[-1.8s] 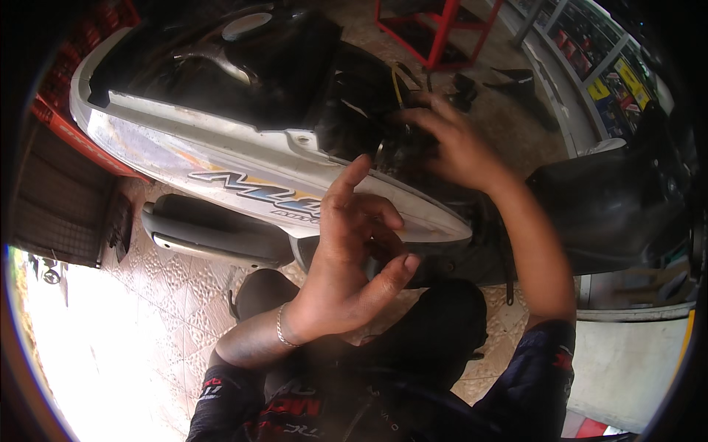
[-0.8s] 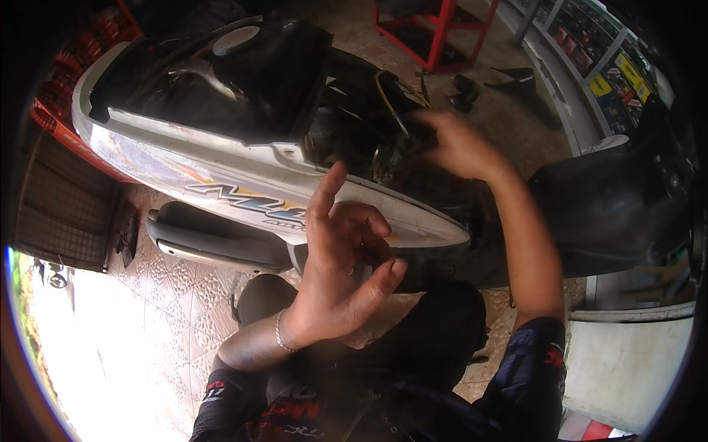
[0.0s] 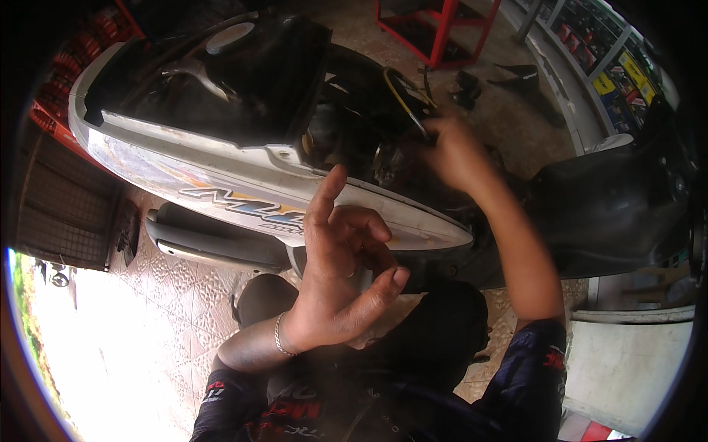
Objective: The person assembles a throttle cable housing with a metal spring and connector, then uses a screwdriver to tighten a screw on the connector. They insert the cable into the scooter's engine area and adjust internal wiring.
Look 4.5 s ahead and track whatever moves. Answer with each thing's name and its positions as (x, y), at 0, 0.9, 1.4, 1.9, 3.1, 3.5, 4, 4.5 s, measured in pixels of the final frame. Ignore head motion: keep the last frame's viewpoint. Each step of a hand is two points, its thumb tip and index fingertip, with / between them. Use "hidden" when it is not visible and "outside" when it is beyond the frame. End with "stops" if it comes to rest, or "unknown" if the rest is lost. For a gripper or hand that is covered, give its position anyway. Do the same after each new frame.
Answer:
yellow throttle cable with metal connector: (412, 117) (400, 112) (397, 112) (390, 113) (394, 118) (386, 123) (374, 83) (376, 81)
left hand: (394, 275)/(331, 171) (396, 271)/(321, 172) (407, 262)/(323, 158) (431, 204)/(359, 95) (415, 141)/(422, 99) (388, 143)/(394, 118) (382, 147)/(387, 128) (386, 152)/(392, 133)
right hand: (407, 148)/(412, 138) (400, 145)/(405, 133) (398, 147)/(402, 131) (397, 149)/(403, 135) (401, 149)/(394, 130) (399, 150)/(386, 123) (403, 149)/(390, 113) (400, 136)/(387, 126)

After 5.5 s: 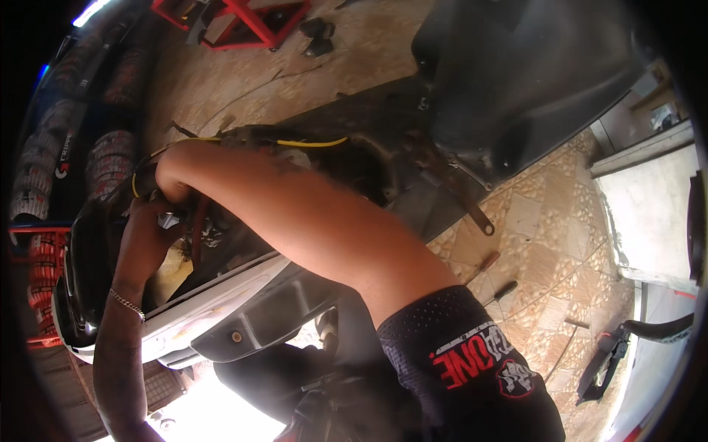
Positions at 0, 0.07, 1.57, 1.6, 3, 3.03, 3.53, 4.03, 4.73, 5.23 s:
yellow throttle cable with metal connector: (137, 192) (136, 193) (151, 187) (151, 187) (134, 183) stops
black vape device: hidden hidden (285, 382) (298, 390) (278, 383) (275, 385) (427, 323) (376, 431) (334, 433) (314, 437)
left hand: (178, 232)/(172, 207) (177, 233)/(171, 207) (196, 220)/(193, 208) (198, 221)/(194, 206) (169, 225)/(164, 205) (170, 225)/(165, 204) (176, 222)/(168, 201) (181, 224)/(172, 203) (187, 225)/(180, 203) (187, 224)/(179, 202)
right hand: (180, 200)/(178, 193) (181, 199)/(179, 192) (276, 379)/(278, 359) (303, 403)/(302, 383) (294, 391)/(289, 378) (296, 392)/(292, 379) (424, 351)/(454, 292) outside outside outside

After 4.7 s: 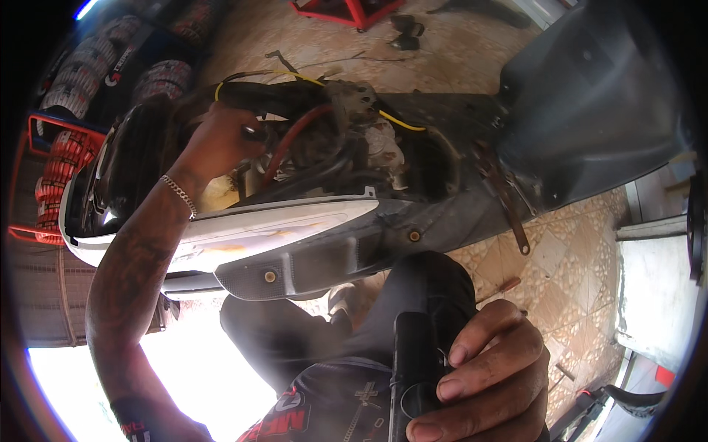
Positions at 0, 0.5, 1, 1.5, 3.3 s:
black vape device: (415, 376) (397, 376) (331, 318) (339, 296) hidden
left hand: (258, 154)/(257, 130) (258, 152)/(257, 129) (260, 153)/(258, 131) (264, 153)/(260, 133) (136, 338)/(120, 304)
right hand: outside outside (332, 338)/(318, 309) (349, 318)/(338, 284) (252, 93)/(287, 74)

